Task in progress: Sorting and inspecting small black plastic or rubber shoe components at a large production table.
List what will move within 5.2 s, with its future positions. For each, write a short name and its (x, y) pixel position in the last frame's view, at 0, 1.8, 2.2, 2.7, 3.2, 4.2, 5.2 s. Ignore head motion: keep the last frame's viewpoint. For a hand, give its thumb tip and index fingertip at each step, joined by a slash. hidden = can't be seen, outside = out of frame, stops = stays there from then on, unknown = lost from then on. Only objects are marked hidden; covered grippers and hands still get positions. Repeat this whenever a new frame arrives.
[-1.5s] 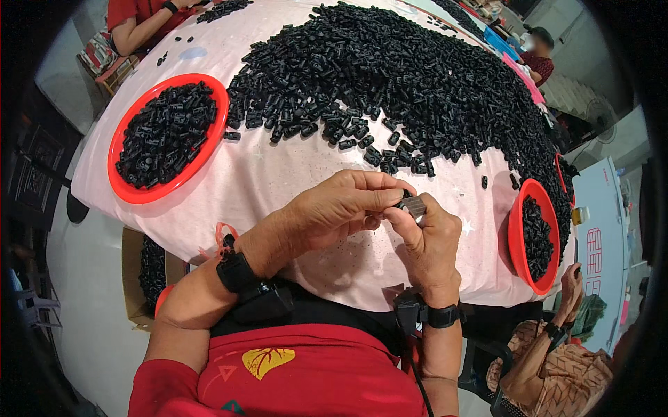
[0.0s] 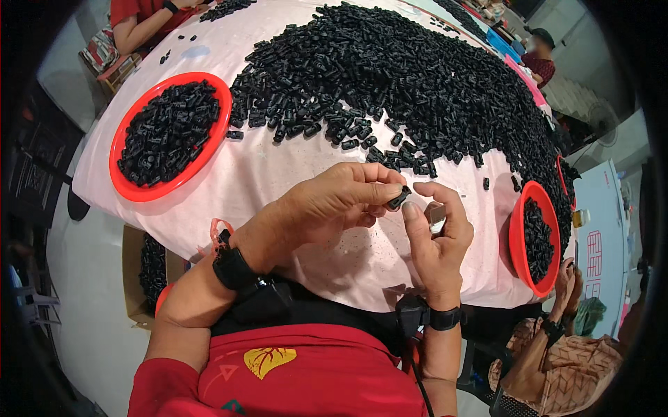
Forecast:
small metal trimming blade: (435, 215) (418, 209) (421, 209) (437, 219) (449, 225) (414, 214) (432, 208)
small black plastic component: (398, 198) (407, 202) (407, 203) (407, 200) (408, 209) (411, 200) hidden
left hand: (398, 187)/(406, 189) (403, 197)/(415, 201) (404, 196)/(415, 200) (405, 192)/(416, 190) (408, 199)/(417, 196) (407, 195)/(420, 196) (253, 71)/(258, 73)
right hand: (405, 208)/(418, 195) (386, 214)/(404, 210) (393, 211)/(406, 213) (401, 210)/(420, 194) (423, 201)/(420, 201) (387, 217)/(402, 209) (412, 200)/(419, 218)

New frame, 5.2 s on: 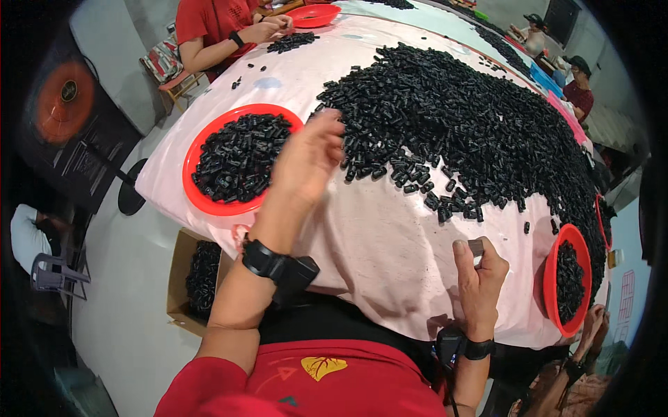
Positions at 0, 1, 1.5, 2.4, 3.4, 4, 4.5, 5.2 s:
small metal trimming blade: (476, 248) (467, 248) (484, 259) (489, 263) (475, 250) (472, 251) stops
small black plastic component: hidden (446, 236) (455, 242) (461, 242) stops
left hand: (330, 115)/(334, 116) (444, 225)/(455, 229) (453, 237)/(464, 236) (455, 236)/(460, 233) (455, 239)/(464, 238) stops
right hand: (459, 241)/(464, 257) (437, 253)/(454, 253) (451, 250)/(464, 241) (469, 246)/(469, 231) (442, 256)/(461, 253) (440, 256)/(462, 256) (440, 256)/(460, 256) (444, 252)/(456, 255)

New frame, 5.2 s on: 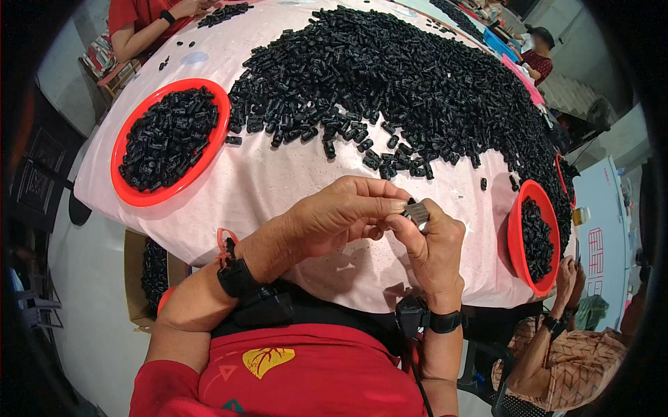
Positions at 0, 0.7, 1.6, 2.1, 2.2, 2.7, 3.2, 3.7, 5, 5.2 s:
small metal trimming blade: (417, 214) (443, 220) (419, 207) (418, 208) (416, 209) (413, 210) (416, 209) (416, 207) (413, 209) (432, 214)
left hand: (399, 202)/(409, 202) (399, 184)/(411, 187) (400, 194)/(417, 195) (398, 195)/(416, 195) (398, 196)/(416, 198) (398, 195)/(414, 198) (399, 196)/(414, 196) stops
right hand: (390, 215)/(405, 218) (409, 206)/(419, 199) (387, 214)/(405, 208) (386, 213)/(405, 206) (385, 213)/(403, 206) (382, 215)/(401, 196) (384, 214)/(404, 206) (384, 214)/(407, 210) (386, 214)/(405, 211) (399, 207)/(415, 195)

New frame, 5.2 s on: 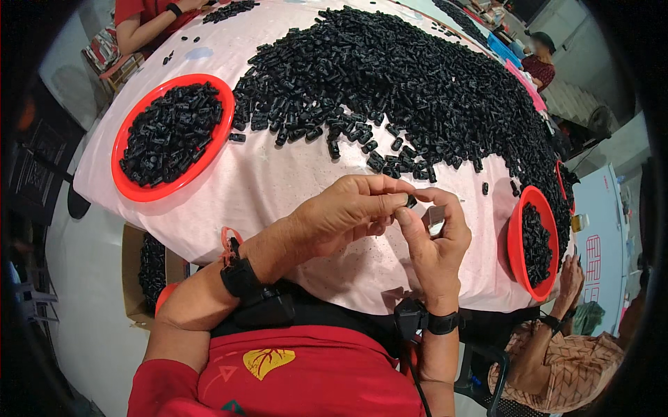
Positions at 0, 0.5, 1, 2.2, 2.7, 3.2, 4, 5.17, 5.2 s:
small metal trimming blade: (435, 217) (440, 226) (424, 212) (415, 212) (446, 220) (437, 217) (422, 210) (435, 226) (437, 226)
left hand: (403, 198)/(415, 195) (403, 194)/(410, 192) (407, 196)/(417, 196) (401, 194)/(412, 191) (405, 185)/(416, 186) (403, 192)/(417, 191) stops
right hand: (403, 209)/(420, 197) (418, 204)/(414, 195) (393, 216)/(410, 216) (388, 215)/(406, 214) (414, 205)/(421, 194) (405, 212)/(419, 213) (393, 215)/(409, 211) (403, 212)/(416, 199) (404, 212)/(416, 199)

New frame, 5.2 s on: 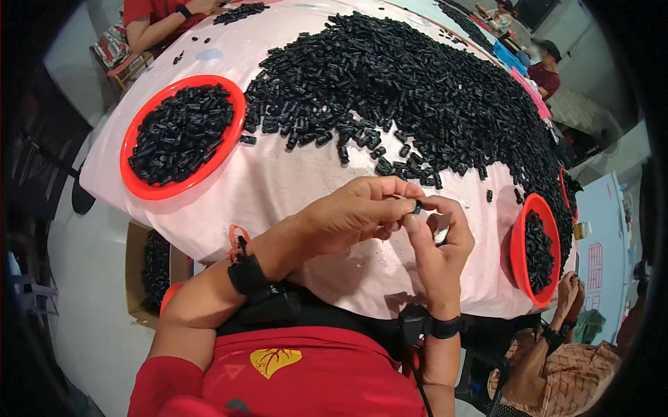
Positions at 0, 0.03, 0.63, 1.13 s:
small metal trimming blade: (440, 231) (442, 231) (454, 231) (449, 220)
left hand: (413, 201)/(425, 199) (414, 201)/(425, 199) (389, 151)/(397, 151) (207, 83)/(216, 81)
right hand: (410, 217)/(422, 205) (411, 217)/(422, 205) (434, 207)/(428, 210) (426, 206)/(423, 213)

